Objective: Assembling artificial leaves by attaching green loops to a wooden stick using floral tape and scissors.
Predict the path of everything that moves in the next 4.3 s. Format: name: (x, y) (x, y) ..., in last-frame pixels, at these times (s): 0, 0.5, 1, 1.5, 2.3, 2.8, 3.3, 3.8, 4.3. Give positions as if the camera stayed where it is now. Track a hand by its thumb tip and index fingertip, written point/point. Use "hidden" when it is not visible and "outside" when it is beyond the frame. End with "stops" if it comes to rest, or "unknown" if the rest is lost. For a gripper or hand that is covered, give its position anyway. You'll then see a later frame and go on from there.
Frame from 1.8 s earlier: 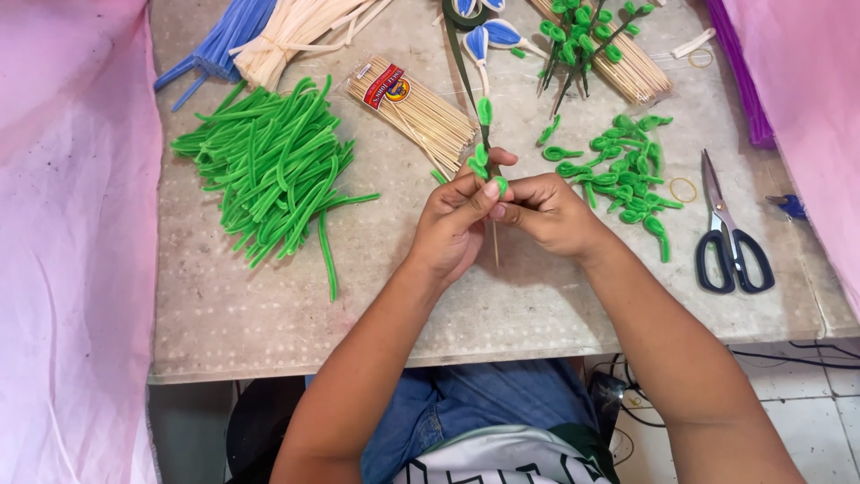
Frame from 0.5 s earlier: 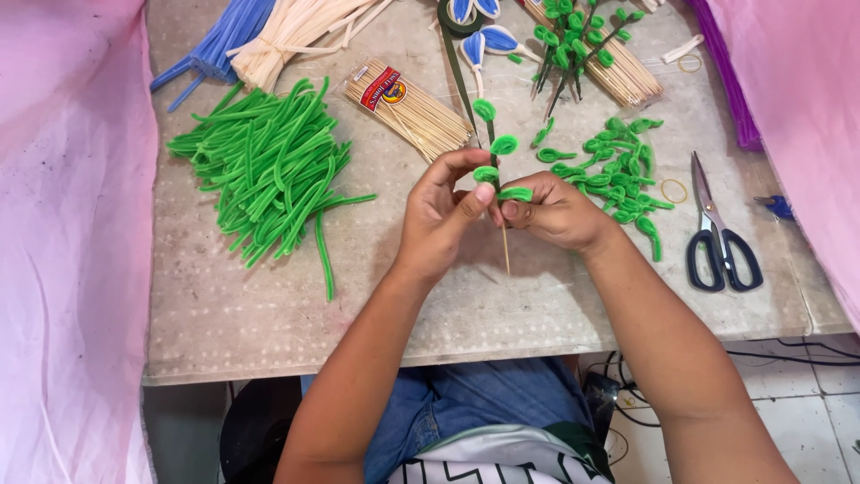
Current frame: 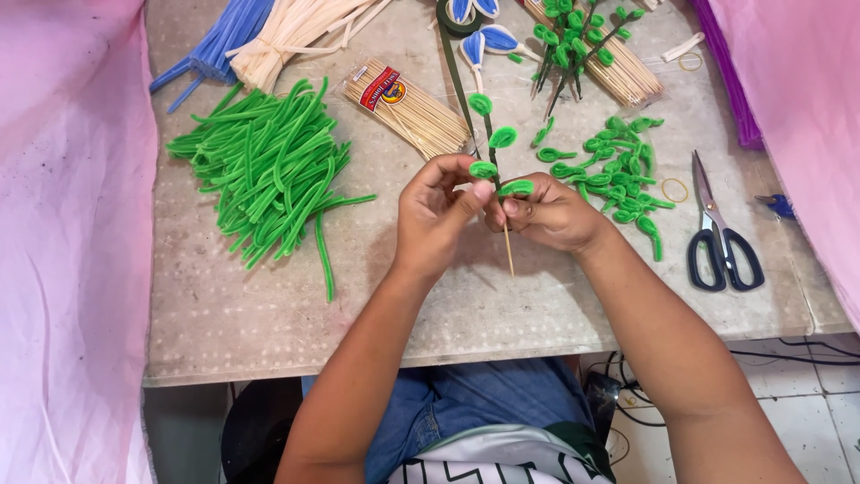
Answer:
wooden stick with green leaves: (496, 180) (487, 181) (477, 201) (512, 150) (502, 127) (508, 131) (500, 132) (481, 122) (473, 118)
left hand: (501, 188)/(489, 164) (503, 187)/(509, 217) (463, 161)/(475, 161) (518, 208)/(504, 194) (481, 177)/(483, 179) (498, 191)/(500, 196) (489, 181)/(501, 198) (472, 169)/(482, 179) (463, 168)/(474, 178)
right hand: (497, 206)/(497, 226) (497, 212)/(502, 223) (483, 224)/(483, 241) (507, 174)/(495, 183) (501, 171)/(499, 176) (502, 178)/(500, 183) (495, 184)/(494, 188) (589, 142)/(590, 136) (591, 163)/(584, 162)

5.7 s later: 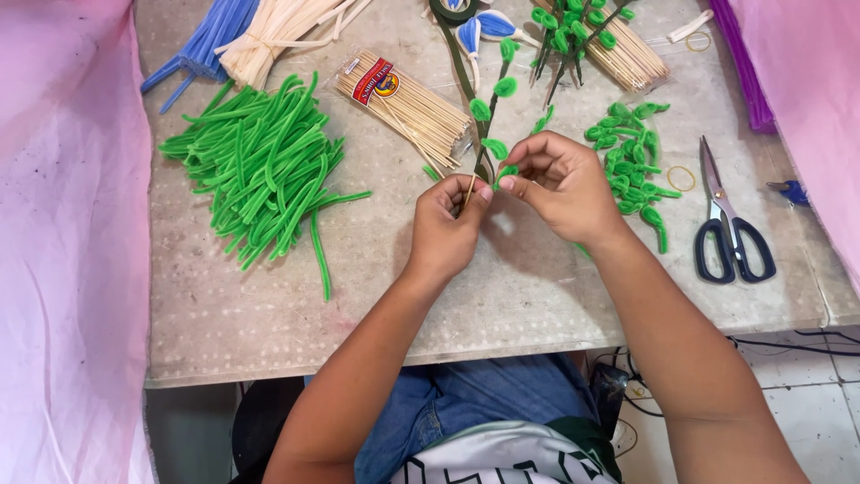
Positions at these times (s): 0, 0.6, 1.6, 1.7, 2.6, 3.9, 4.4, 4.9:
wooden stick with green leaves: (486, 128) (471, 121) (476, 124) (477, 123) (487, 124) (500, 127) stops
green pipe cleaner loop: (505, 175) (494, 166) (495, 163) (497, 159) (508, 153) (484, 155) (478, 154) (476, 152)
left hand: (487, 187)/(491, 188) (482, 177)/(485, 179) (483, 180)/(485, 182) (483, 180)/(485, 180) (471, 176)/(493, 187) (482, 178)/(501, 187) (485, 174)/(502, 172) (481, 176)/(498, 178)
right hand: (500, 182)/(509, 157) (498, 178)/(508, 149) (504, 170)/(499, 173) (504, 169)/(500, 169) (520, 157)/(517, 152) (491, 162)/(518, 145) (488, 161)/(506, 152) (489, 162)/(495, 164)

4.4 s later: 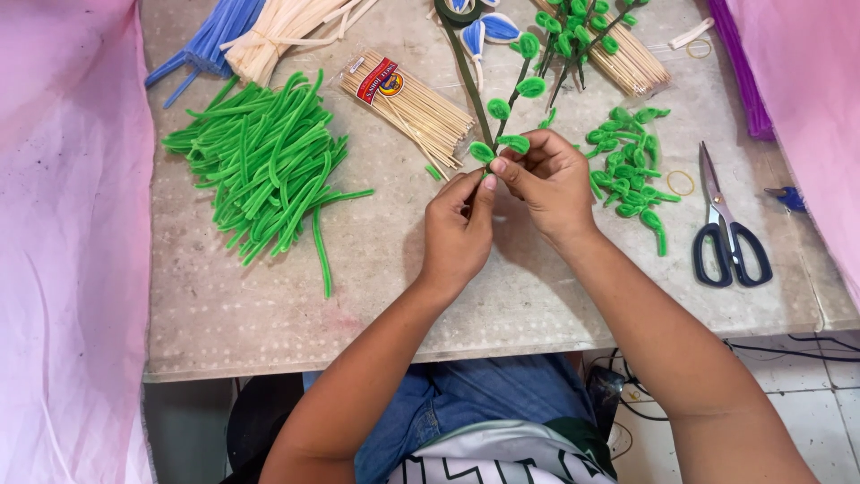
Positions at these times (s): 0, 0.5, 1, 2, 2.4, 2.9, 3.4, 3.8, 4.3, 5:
wooden stick with green leaves: (501, 128) (500, 129) (504, 129) (483, 128) (490, 134) (498, 136) (483, 161) (498, 146) (497, 136) (494, 132)
green pipe cleaner loop: (481, 153) (479, 151) (475, 155) (474, 163) (477, 162) (479, 161) (473, 172) (483, 159) stops
left hand: (488, 173)/(504, 171) (484, 175)/(501, 177) (478, 172)/(495, 198) (470, 168)/(489, 185) (476, 178)/(494, 196) (489, 179)/(508, 197) (478, 173)/(479, 172) (484, 177)/(486, 179) stops
right hand: (491, 160)/(509, 151) (492, 162)/(498, 163) (495, 159)/(495, 164) (483, 166)/(486, 170) (489, 160)/(489, 164) (494, 166)/(490, 163) (491, 177)/(481, 177) (503, 167)/(492, 163) (498, 167)/(495, 166) (501, 158)/(498, 162)

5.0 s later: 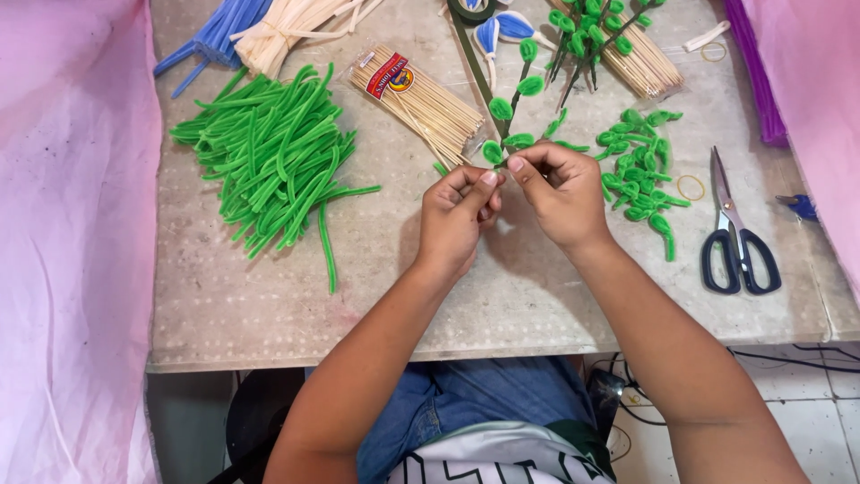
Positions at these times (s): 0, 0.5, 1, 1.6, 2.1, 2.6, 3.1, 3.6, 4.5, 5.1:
wooden stick with green leaves: (507, 132) (523, 132) (540, 135) (545, 134) (536, 138) (530, 126) (543, 130) (536, 141) (525, 127) (516, 136)
green pipe cleaner loop: (493, 153) (497, 155) (507, 161) (521, 135) (525, 166) (510, 128) (514, 150) (538, 169) (532, 149) (502, 143)
left hand: (492, 173)/(500, 178) (501, 181)/(512, 190) (512, 190)/(516, 188) (520, 190)/(521, 189) (513, 187)/(520, 201) (509, 173)/(524, 184) (516, 194)/(518, 189) (508, 192)/(521, 204) (510, 181)/(535, 201) (516, 184)/(514, 180)
right hand: (513, 158)/(510, 162) (514, 169)/(504, 173) (523, 176)/(520, 185) (520, 173)/(520, 191) (516, 180)/(517, 194) (515, 160)/(513, 182) (518, 179)/(523, 179) (519, 186)/(515, 184) (517, 170)/(518, 175) (510, 167)/(506, 175)

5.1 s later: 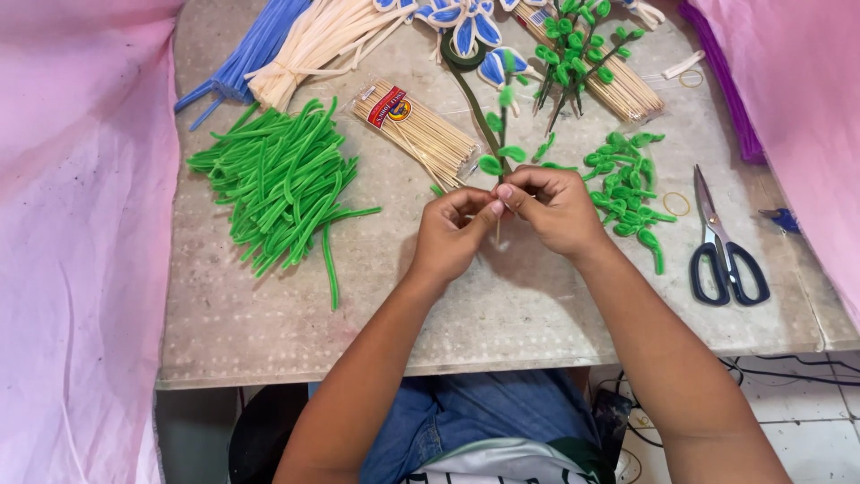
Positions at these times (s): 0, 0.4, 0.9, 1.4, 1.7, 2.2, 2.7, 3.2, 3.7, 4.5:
wooden stick with green leaves: (503, 159) (486, 170) (483, 168) (495, 162) (515, 146) (508, 140) (519, 141) (519, 138) (473, 167) (459, 161)
dark green floral tape: (472, 100) (463, 99) (462, 106) (465, 106) (469, 105) (470, 105) (471, 106) (470, 104) (470, 101) (487, 126)
green pipe cleaner loop: (490, 165) (473, 179) (466, 183) (476, 176) (497, 155) (491, 132) (514, 143) (499, 148) (463, 187) (453, 183)
left hand: (505, 203)/(503, 199) (489, 187)/(489, 191) (483, 192)/(479, 199) (483, 188)/(487, 191) (510, 214)/(501, 212) (500, 204)/(498, 204) (511, 212)/(509, 204) (503, 206)/(515, 206) (493, 200)/(487, 193) (485, 193)/(478, 188)
right hand: (498, 187)/(495, 195) (492, 204)/(488, 216) (484, 213)/(479, 216) (494, 204)/(486, 214) (505, 185)/(498, 191) (502, 186)/(499, 190) (503, 192)/(507, 191) (506, 187)/(507, 196) (483, 214)/(489, 223) (569, 172)/(559, 156)

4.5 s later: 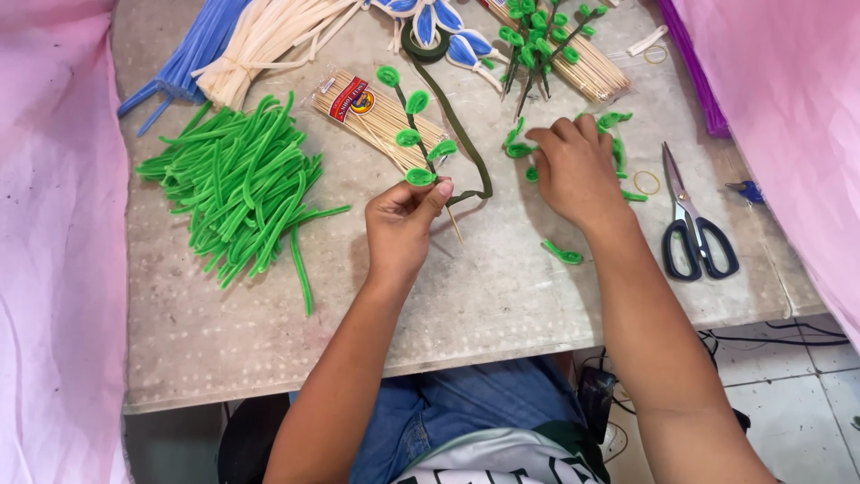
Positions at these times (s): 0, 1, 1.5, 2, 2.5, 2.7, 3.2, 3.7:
wooden stick with green leaves: (425, 155) (452, 166) (445, 163) (429, 159) (421, 163) stops
dark green floral tape: (451, 116) (434, 90) (425, 87) (427, 97) stops
green pipe cleaner loop: (421, 177) (442, 180) (438, 183) (424, 181) stops
green pipe cleaner loop: (535, 172) (482, 164) (469, 169) (473, 165) (463, 174) (463, 174) (459, 177) (455, 181)
left hand: (454, 186)/(447, 181) (471, 191)/(468, 187) (476, 188)/(469, 185) (458, 184)/(452, 183) (451, 179)/(444, 180) (449, 182)/(443, 185) stops
right hand: (540, 158)/(529, 142) (484, 172)/(482, 165) (472, 170)/(469, 169) (470, 170)/(468, 167) (461, 179)/(463, 179) (462, 182)/(463, 183) (460, 189)/(465, 195) (452, 197)/(459, 194)

